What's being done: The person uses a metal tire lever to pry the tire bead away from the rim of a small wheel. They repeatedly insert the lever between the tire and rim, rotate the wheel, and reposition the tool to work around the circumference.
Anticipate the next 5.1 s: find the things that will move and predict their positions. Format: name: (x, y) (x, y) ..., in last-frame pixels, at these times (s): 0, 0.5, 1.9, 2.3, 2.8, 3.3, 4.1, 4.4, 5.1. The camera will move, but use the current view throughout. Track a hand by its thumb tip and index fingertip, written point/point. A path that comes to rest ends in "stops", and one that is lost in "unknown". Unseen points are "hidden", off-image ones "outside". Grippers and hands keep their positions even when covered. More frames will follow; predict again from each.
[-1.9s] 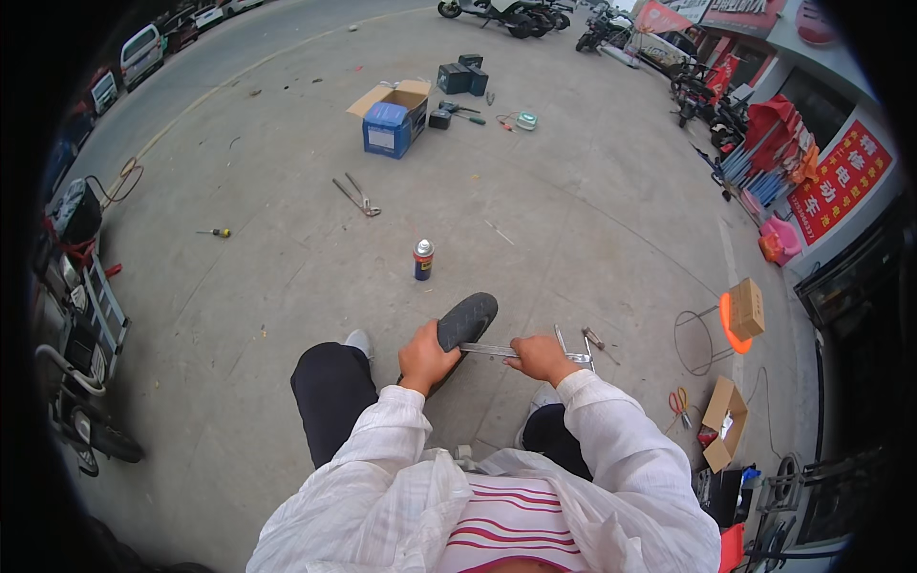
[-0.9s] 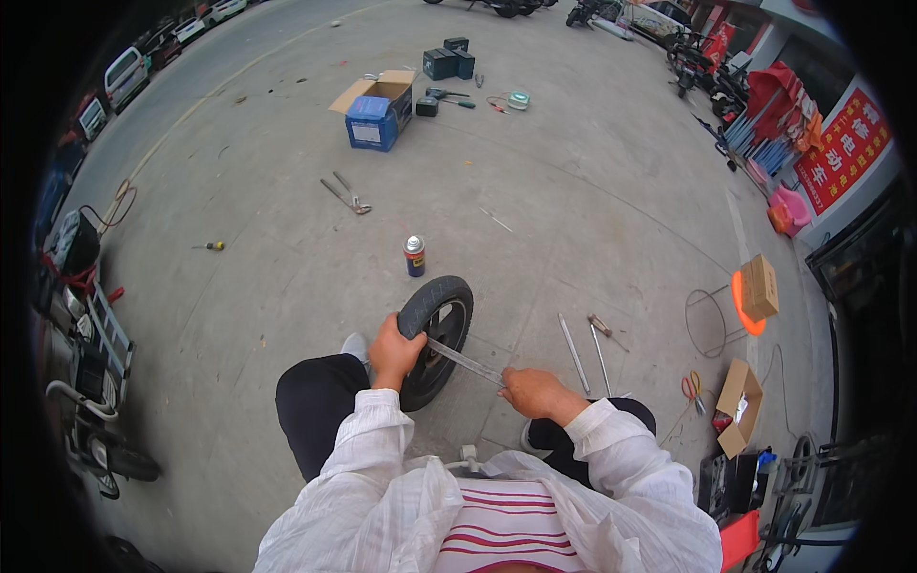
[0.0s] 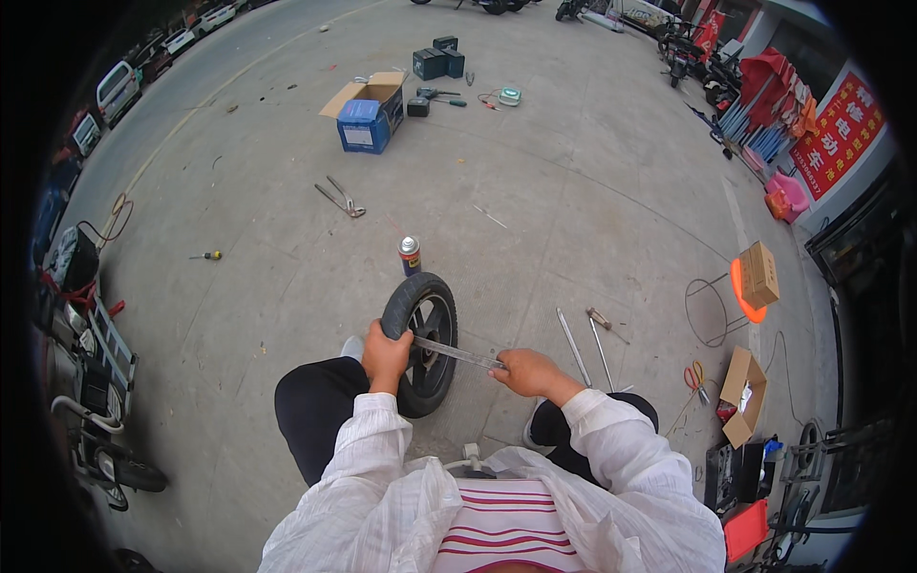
small wheel with black tire: (423, 342) (418, 342) (456, 336) stops
flat metal tire lever: (473, 358) (504, 354) (574, 255) (476, 344) (506, 316) (531, 267) (483, 337) (479, 340) (490, 330)
left hand: (407, 332)/(385, 323) (398, 330)/(375, 324) (449, 348)/(429, 320) (450, 350)/(431, 322) (451, 349)/(433, 321) (451, 349)/(431, 321) (450, 348)/(429, 321) (450, 349)/(429, 322) (447, 349)/(428, 314)
right hand: (490, 372)/(505, 371) (524, 364)/(540, 362) (538, 304)/(535, 318) (506, 360)/(517, 361) (509, 351)/(516, 352) (520, 323)/(519, 330) (506, 371)/(517, 368) (504, 371)/(515, 370) (513, 352)/(523, 343)

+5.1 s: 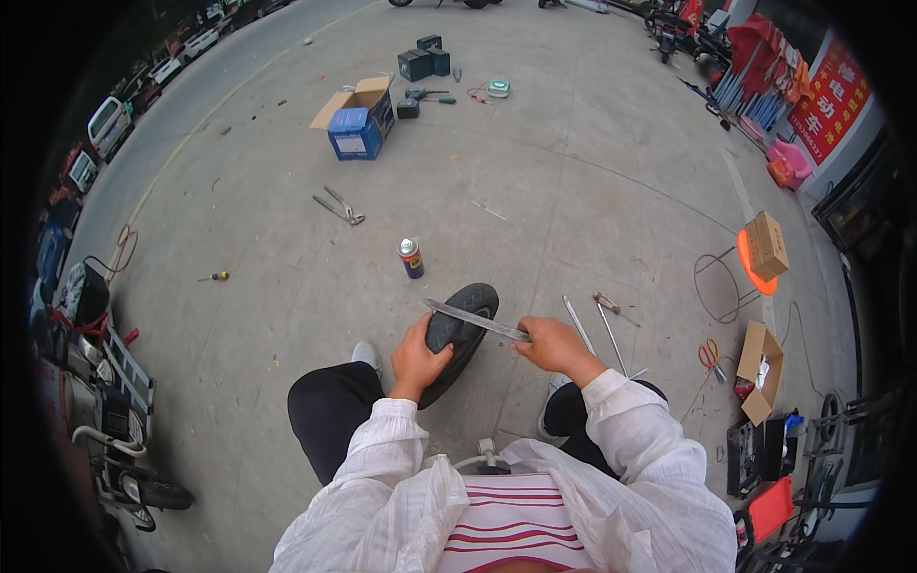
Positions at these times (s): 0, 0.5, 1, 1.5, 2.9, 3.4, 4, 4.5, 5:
flat metal tire lever: (490, 325) (522, 321) (525, 338) (516, 345) (510, 348) (513, 346) (511, 342) (487, 337) (480, 349)
left hand: (450, 347)/(429, 314) (447, 344)/(423, 329) (437, 342)/(419, 314) (440, 346)/(420, 332) (435, 346)/(416, 328) (435, 344)/(418, 326) (440, 353)/(424, 331) (444, 357)/(429, 336) (425, 347)/(410, 328)
right hand: (514, 345)/(525, 335) (541, 337)/(555, 329) (546, 351)/(559, 342) (534, 356)/(546, 347) (531, 362)/(541, 351) (535, 359)/(544, 349) (531, 354)/(543, 347) (506, 340)/(516, 338) (493, 362)/(503, 351)

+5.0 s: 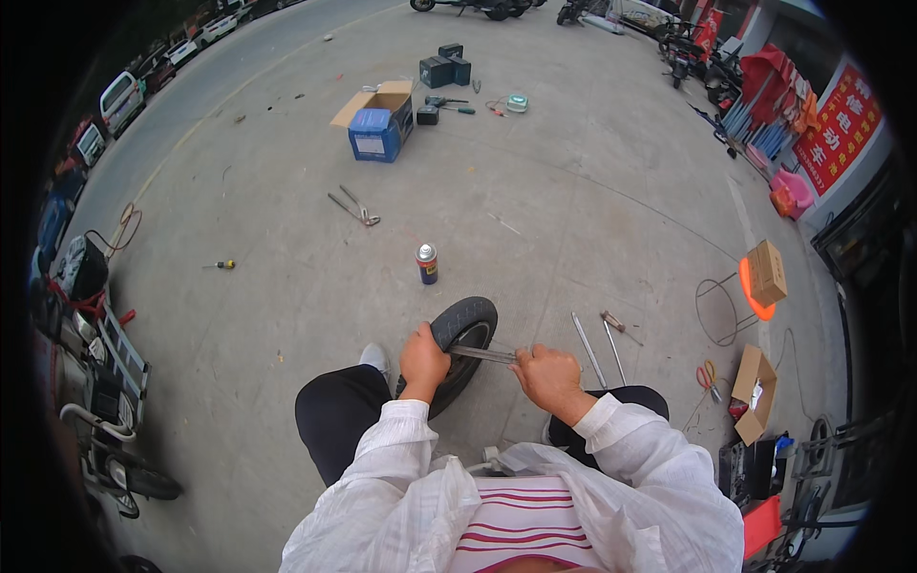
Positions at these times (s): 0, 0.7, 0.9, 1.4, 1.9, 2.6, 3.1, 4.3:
flat metal tire lever: (502, 357) (476, 379) (472, 384) (475, 383) (479, 385) (484, 385) (507, 386) (534, 328)
left hand: (442, 352)/(429, 333) (444, 342)/(421, 331) (446, 343)/(422, 332) (450, 345)/(427, 334) (452, 346)/(429, 336) (452, 342)/(429, 330) (443, 342)/(419, 332) (462, 352)/(441, 334)
right hand: (514, 369)/(524, 359) (487, 397)/(494, 395) (478, 403)/(486, 402) (481, 401)/(485, 396) (486, 403)/(493, 400) (485, 403)/(498, 407) (520, 392)/(530, 391) (555, 342)/(576, 339)

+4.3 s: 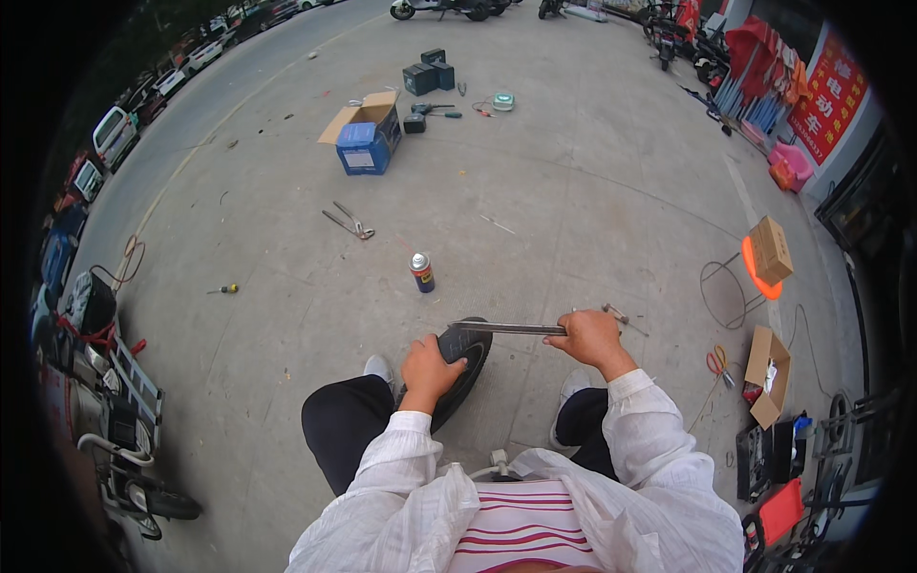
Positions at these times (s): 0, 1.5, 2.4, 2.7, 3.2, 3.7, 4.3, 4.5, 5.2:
small wheel with black tire: (460, 362) (484, 365) (483, 366) (487, 366) (489, 365) (489, 365) (486, 369) (486, 374) (467, 369)
flat metal tire lever: (526, 329) (556, 298) (544, 310) (546, 311) (545, 312) (543, 314) (541, 303) (545, 300) (560, 311)
left hand: (457, 359)/(435, 342) (474, 379)/(451, 342) (473, 383)/(455, 350) (479, 389)/(463, 352) (482, 388)/(462, 357) (484, 388)/(459, 368) (481, 393)/(459, 371) (480, 399)/(459, 376) (452, 380)/(436, 347)
right hand: (548, 343)/(570, 337) (571, 318)/(593, 319) (562, 330)/(582, 327) (563, 329)/(583, 328) (561, 329)/(581, 327) (560, 330)/(579, 327) (554, 320)/(572, 316) (555, 315)/(573, 313) (592, 330)/(590, 306)

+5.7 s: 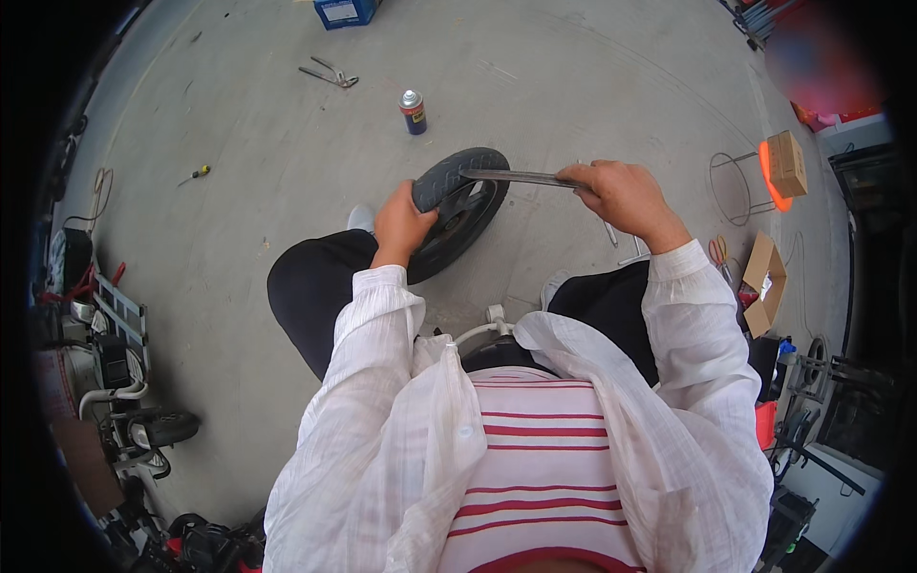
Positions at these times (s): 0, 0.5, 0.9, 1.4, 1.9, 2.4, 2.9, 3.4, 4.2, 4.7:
flat metal tire lever: (542, 179) (526, 187) (510, 185) (508, 195) (504, 207) (501, 211) (494, 215) (489, 221) (486, 229) (490, 239)
left hand: (435, 210)/(415, 186) (440, 204)/(419, 182) (452, 212)/(436, 192) (445, 192)/(422, 181) (436, 178)/(417, 176) unknown
right hand: (584, 188)/(568, 177) (566, 188)/(550, 184) (557, 183)/(540, 178) (551, 208)/(526, 193) (545, 227)/(524, 209) (534, 231)/(520, 213) (526, 239)/(514, 219) (514, 247)/(507, 222) (503, 252)/(503, 236) (504, 259)/(507, 251)

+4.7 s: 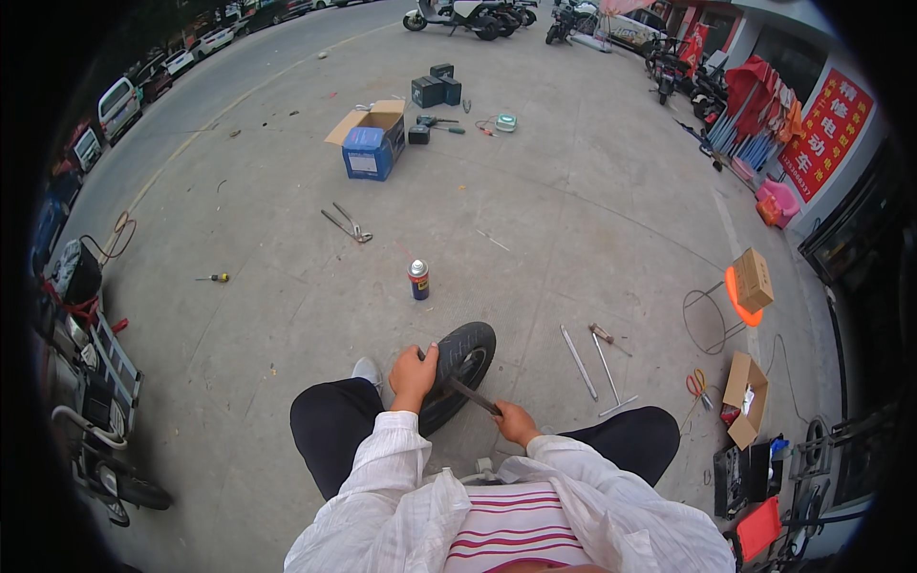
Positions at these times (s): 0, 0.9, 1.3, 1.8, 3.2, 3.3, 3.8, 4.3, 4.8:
small wheel with black tire: (456, 372) (454, 380) (451, 380) (447, 384) (443, 385) (442, 385) (434, 382) stops
flat metal tire lever: (480, 400) (512, 380) (523, 382) (522, 375) (499, 361) (497, 360) (492, 366) (493, 374) (488, 382)
left hand: (434, 348)/(420, 357) (441, 355)/(430, 359) (446, 353)/(425, 344) (436, 374)/(418, 354) (430, 376)/(413, 354) (430, 376)/(413, 354) (422, 371)/(403, 349) (408, 339)/(401, 340) (400, 335)/(394, 339)
right hand: (492, 417)/(495, 410) (525, 381)/(524, 381) (540, 389)/(540, 381) (540, 380)/(541, 376) (516, 372)/(516, 371) (511, 370)/(511, 369) (499, 377)/(498, 373) (507, 382)/(498, 368) (498, 392)/(490, 375)

